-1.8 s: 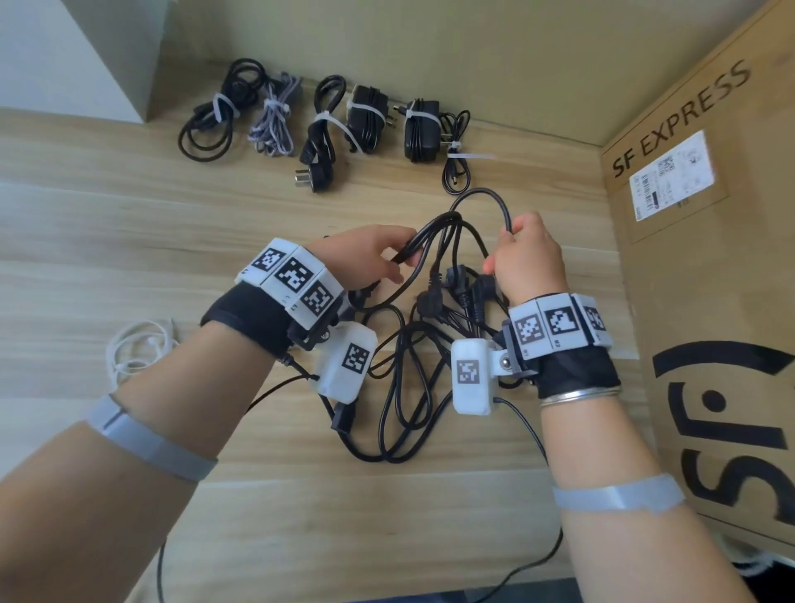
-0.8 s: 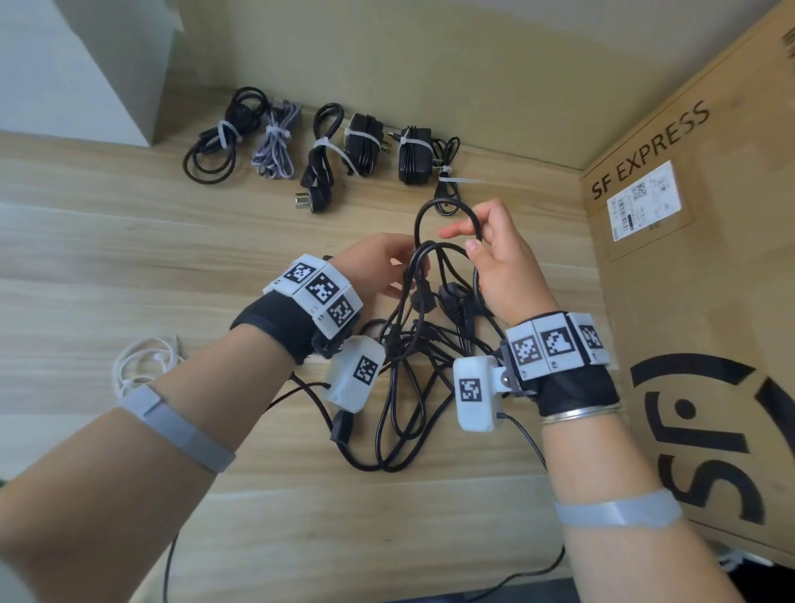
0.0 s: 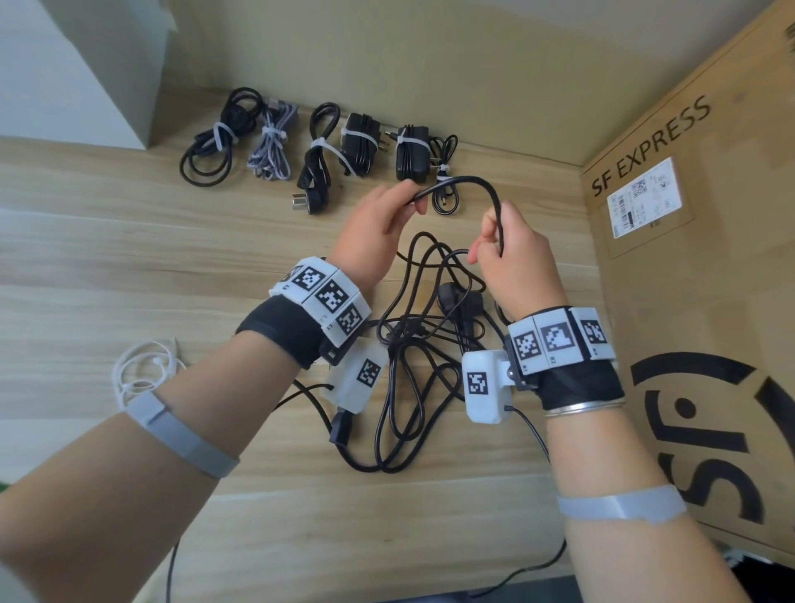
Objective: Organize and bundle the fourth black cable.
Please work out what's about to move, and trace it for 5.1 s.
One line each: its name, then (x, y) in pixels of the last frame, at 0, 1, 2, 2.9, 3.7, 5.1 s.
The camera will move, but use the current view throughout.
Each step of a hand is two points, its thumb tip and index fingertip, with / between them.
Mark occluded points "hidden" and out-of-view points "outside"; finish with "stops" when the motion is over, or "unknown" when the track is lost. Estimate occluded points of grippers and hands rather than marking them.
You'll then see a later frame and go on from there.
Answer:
black power cable with three-pin plug: (453, 230) (413, 235) (385, 227) (388, 249) (354, 228) (373, 235)
left hand: (405, 205)/(420, 211) (378, 214)/(391, 226) (403, 224)/(387, 215) (424, 274)/(401, 259) (374, 225)/(350, 239) (392, 245)/(398, 234)
right hand: (492, 241)/(484, 238) (451, 239)/(432, 227) (372, 262)/(381, 254) (430, 239)/(412, 222) (378, 280)/(373, 281) (399, 234)/(397, 189)

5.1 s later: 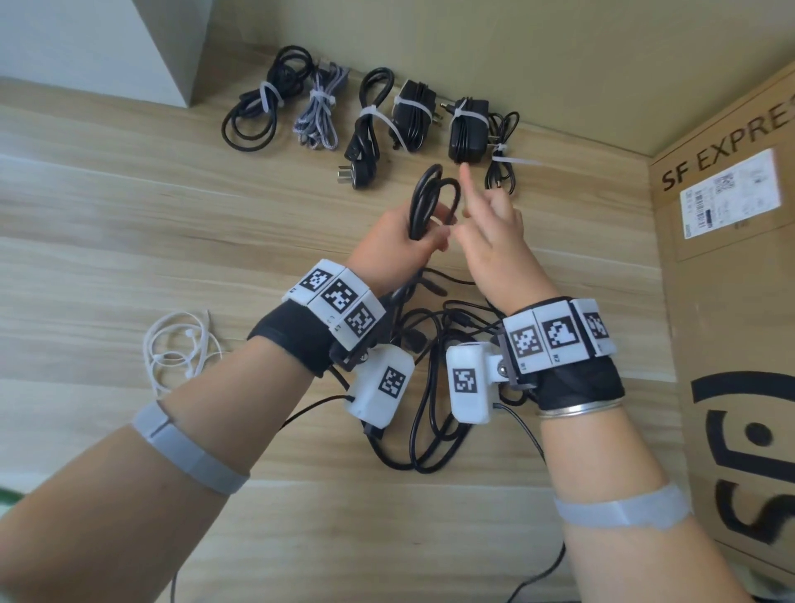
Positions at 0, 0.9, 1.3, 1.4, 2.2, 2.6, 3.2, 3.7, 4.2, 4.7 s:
black power cable with three-pin plug: (429, 214) (420, 233) (365, 224) (341, 214) (166, 238) (154, 236) (179, 225) (182, 229) (193, 226) (259, 243)
white zip tie: hidden hidden hidden hidden hidden hidden (267, 272) (258, 281) (295, 263) (319, 252)
left hand: (449, 227)/(456, 215) (471, 221)/(454, 243) (410, 241)/(396, 256) (386, 223)/(373, 252) (199, 230)/(176, 281) (185, 230)/(164, 278) (209, 218)/(187, 268) (213, 224)/(192, 274) (223, 221)/(199, 267) (285, 224)/(271, 255)
right hand: (460, 214)/(460, 165) (455, 209)/(454, 222) (388, 190)/(387, 203) (364, 184)/(361, 203) (204, 331)/(213, 326) (232, 312)/(231, 319) (280, 267)/(287, 264) (257, 269)/(243, 271) (273, 239)/(274, 238) (332, 238)/(330, 241)

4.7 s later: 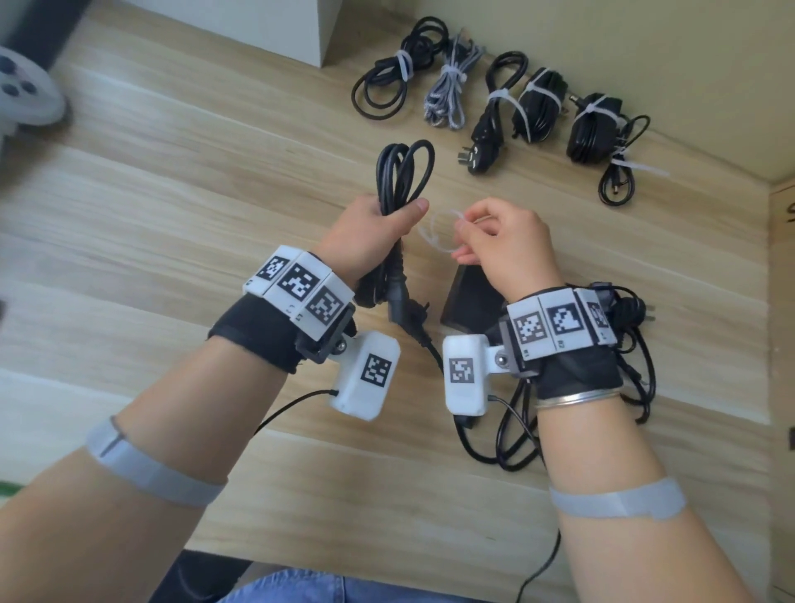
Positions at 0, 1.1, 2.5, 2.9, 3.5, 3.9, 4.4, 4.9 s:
black power cable with three-pin plug: (396, 211) (506, 233) (489, 258) (491, 255) (492, 259) (500, 263) (503, 265) (500, 271)
white zip tie: (441, 230) (538, 232) (508, 227) (516, 222) (512, 227) (518, 228) (547, 236) (516, 235)
left hand: (424, 196)/(406, 225) (509, 239)/(487, 250) (495, 234)/(492, 233) (491, 237)/(490, 234) (500, 238)/(497, 232) (525, 233)/(518, 233) (506, 249)/(503, 244) (509, 251)/(497, 244)
right hand: (459, 218)/(455, 221) (546, 230)/(535, 231) (523, 228)/(514, 233) (541, 222)/(527, 225) (522, 233)/(506, 233) (527, 218)/(521, 237) (609, 205)/(595, 238) (519, 232)/(527, 256)

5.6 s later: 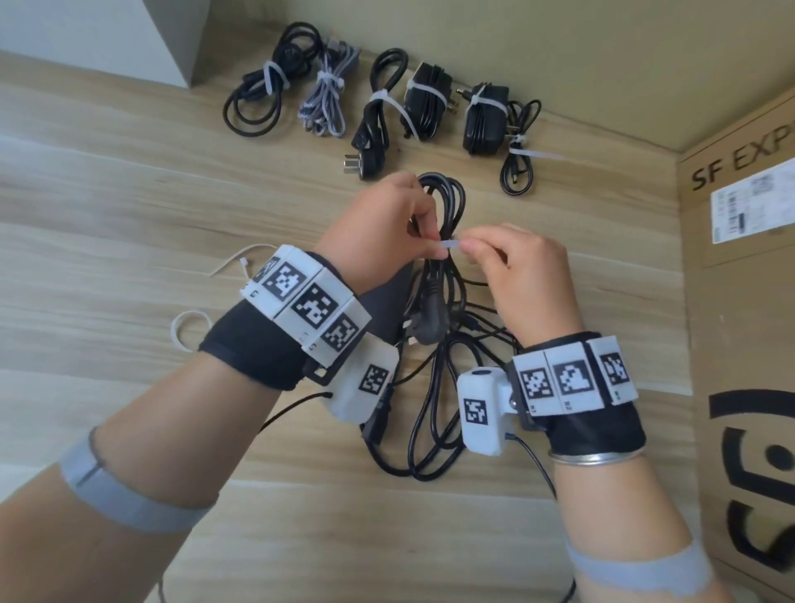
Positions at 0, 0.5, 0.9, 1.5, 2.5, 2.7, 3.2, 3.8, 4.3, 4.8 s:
black power cable with three-pin plug: (436, 255) (474, 251) (493, 258) (497, 275) (494, 279) (496, 278) (493, 277) (496, 274) (490, 276) (491, 278)
white zip tie: (447, 244) (476, 243) (496, 247) (501, 263) (500, 270) (500, 272) (499, 270) (503, 264) (496, 268) (492, 273)
left hand: (442, 251)/(429, 244) (445, 230)/(468, 232) (451, 256)/(479, 267) (480, 248)/(489, 249) (494, 248)/(491, 263) (471, 250)/(493, 265) (485, 252)/(495, 232) (489, 248)/(507, 252) (481, 241)/(502, 256) (471, 251)/(494, 268)
right hand: (460, 236)/(451, 238) (457, 261)/(454, 251) (485, 264)/(478, 247) (489, 286)/(477, 263) (490, 284)/(474, 263) (489, 284)/(474, 263) (494, 286)/(481, 276) (495, 277)/(484, 258) (489, 282)/(475, 263) (490, 283)/(476, 265)

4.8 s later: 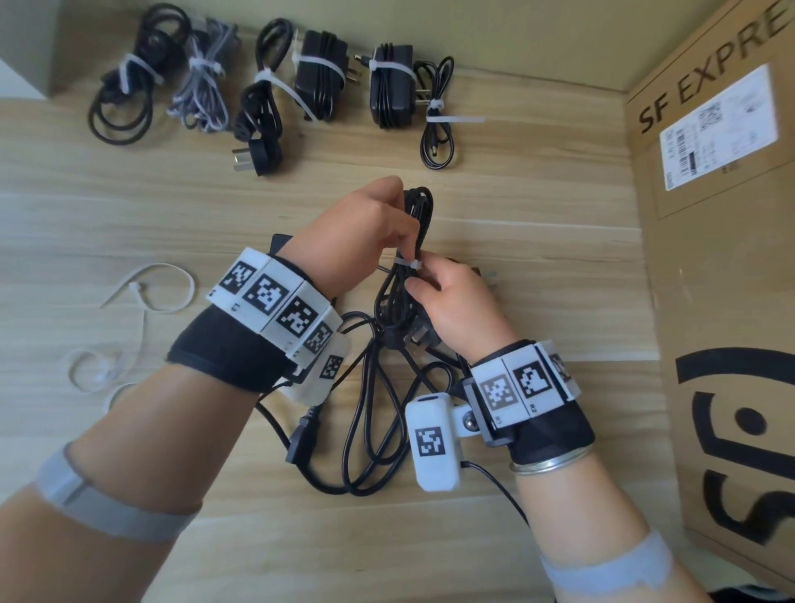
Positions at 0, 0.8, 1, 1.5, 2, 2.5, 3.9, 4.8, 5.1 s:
black power cable with three-pin plug: (409, 266) (396, 264) (393, 265) (385, 272) (379, 266) (382, 265) (387, 273) (388, 265) (388, 263)
white zip tie: (407, 261) (398, 264) (396, 265) (386, 271) (381, 262) (386, 263) (389, 271) (392, 264) (396, 260)
left hand: (381, 239)/(407, 255) (390, 248)/(386, 232) (392, 250)/(378, 237) (382, 254)/(362, 249) (376, 250)/(358, 244) (375, 256)/(368, 248) (382, 264)/(370, 250) (382, 257)/(379, 232) (389, 255)/(386, 245)
right hand: (406, 273)/(392, 254) (398, 274)/(386, 259) (396, 275)/(390, 273) (387, 270)/(393, 290) (384, 261)/(388, 287) (383, 263)/(394, 285) (389, 273)/(400, 293) (395, 256)/(386, 252) (399, 255)/(391, 253)

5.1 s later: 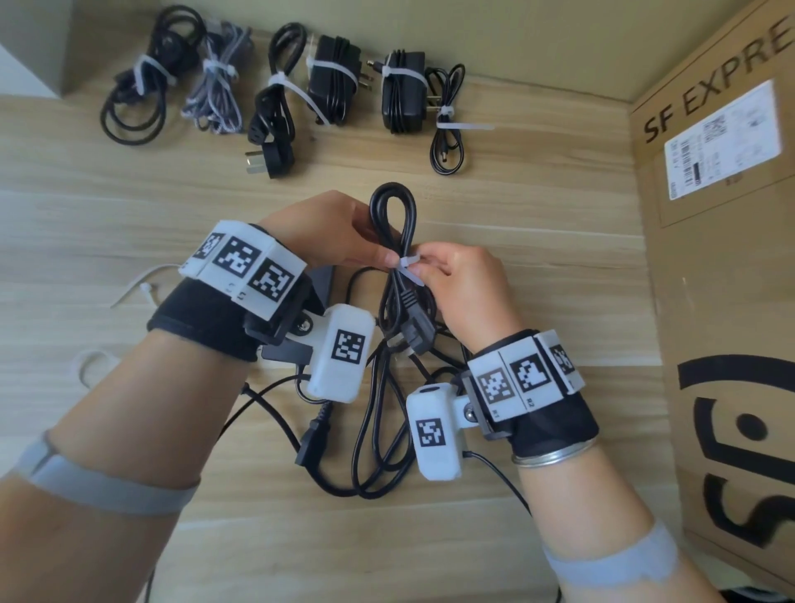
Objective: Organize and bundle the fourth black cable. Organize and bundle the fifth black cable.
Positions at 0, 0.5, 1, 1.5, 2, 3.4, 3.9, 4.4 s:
black power cable with three-pin plug: (401, 267) (423, 259) (494, 226) (530, 158) (510, 128) (500, 135) stops
white zip tie: (409, 265) (434, 258) (503, 225) (539, 153) (517, 117) (500, 123) stops
left hand: (403, 260)/(400, 249) (427, 254)/(418, 242) (500, 226)/(496, 213) (548, 142)/(530, 137) (514, 115)/(522, 108) (480, 151)/(493, 150) (458, 222)/(472, 221) (465, 249)/(476, 247)
right hand: (412, 260)/(404, 258) (440, 248)/(426, 243) (512, 220)/(498, 246) (553, 159)/(536, 147) (531, 121)/(509, 115) (509, 154)/(485, 157) (499, 262)/(467, 245) (494, 296)/(478, 271)

